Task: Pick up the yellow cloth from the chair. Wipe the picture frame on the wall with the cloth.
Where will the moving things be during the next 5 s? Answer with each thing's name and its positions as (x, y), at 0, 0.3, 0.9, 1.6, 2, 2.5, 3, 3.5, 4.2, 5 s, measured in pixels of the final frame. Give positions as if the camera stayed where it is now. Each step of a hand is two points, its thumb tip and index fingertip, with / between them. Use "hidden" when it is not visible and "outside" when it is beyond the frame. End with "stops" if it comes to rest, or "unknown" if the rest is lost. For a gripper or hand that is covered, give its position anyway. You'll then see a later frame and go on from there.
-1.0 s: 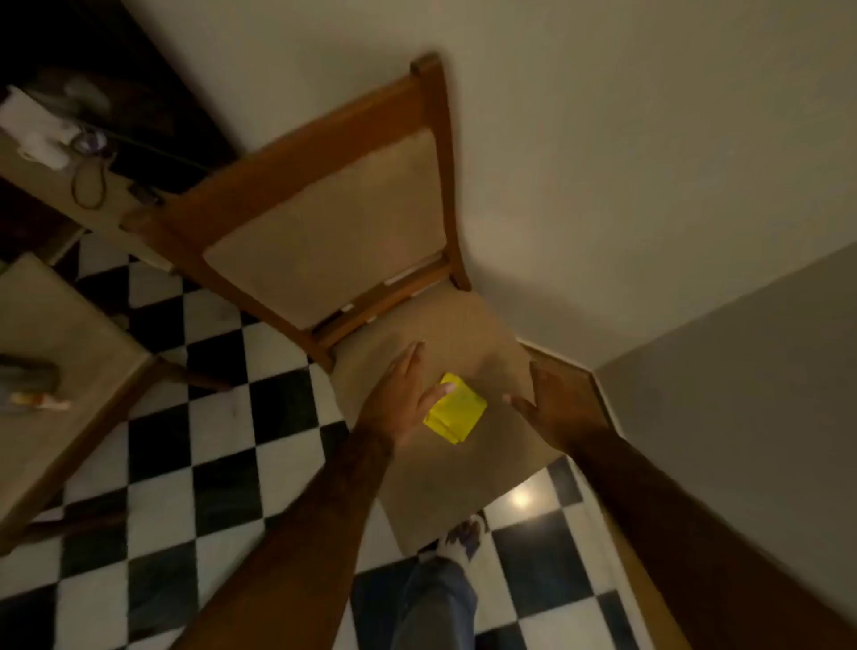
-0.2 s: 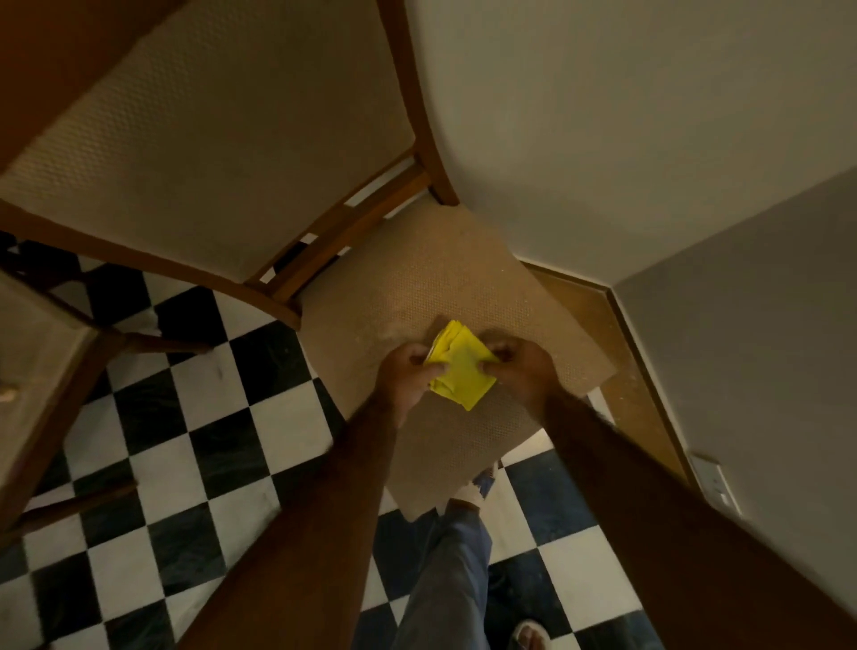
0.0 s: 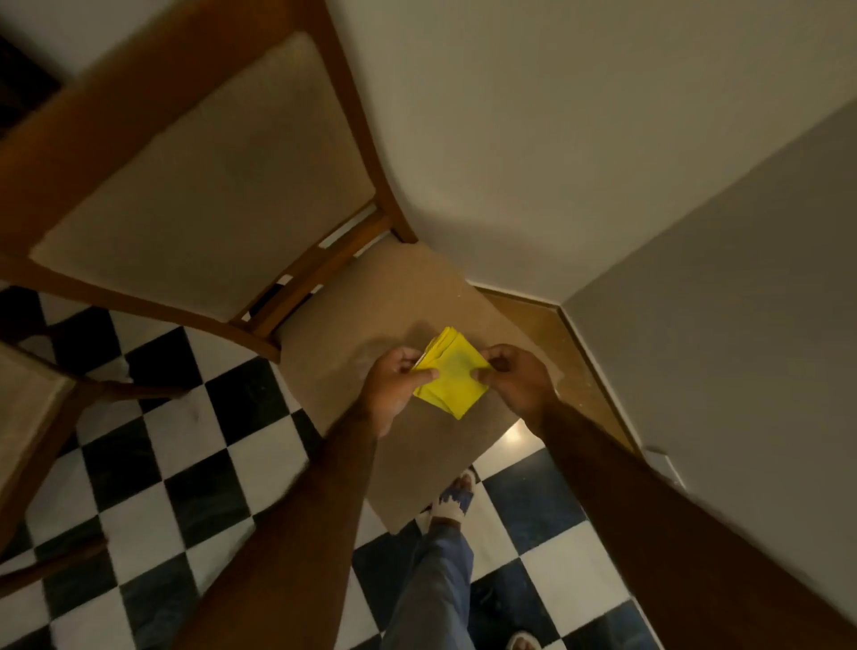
folded yellow cloth: (453, 373) (514, 353) hidden hidden hidden hidden hidden hidden hidden hidden
left hand: (434, 379)/(426, 367) (496, 351)/(488, 327) outside unknown
right hand: (474, 375)/(479, 363) (554, 367)/(560, 347) unknown

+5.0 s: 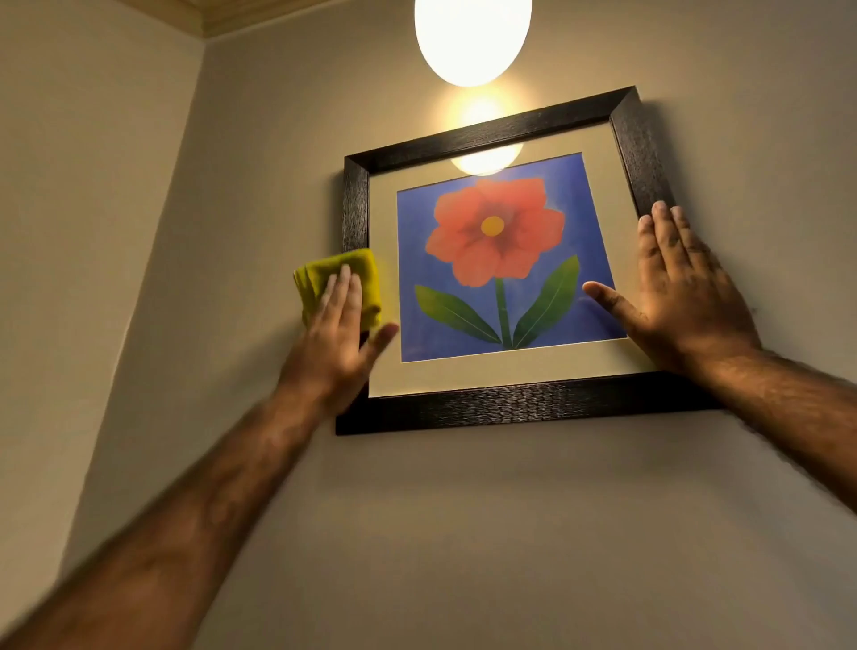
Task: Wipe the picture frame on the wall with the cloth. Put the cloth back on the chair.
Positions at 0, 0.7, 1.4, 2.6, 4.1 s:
folded yellow cloth: (337, 291) (339, 323) (340, 348) (132, 441) hidden
left hand: (390, 323)/(348, 275) (394, 369)/(356, 309) (335, 328)/(317, 292) (113, 418)/(104, 405) unknown
right hand: (594, 284)/(658, 215) (594, 284)/(658, 215) (594, 285)/(658, 216) (156, 453)/(188, 458) unknown

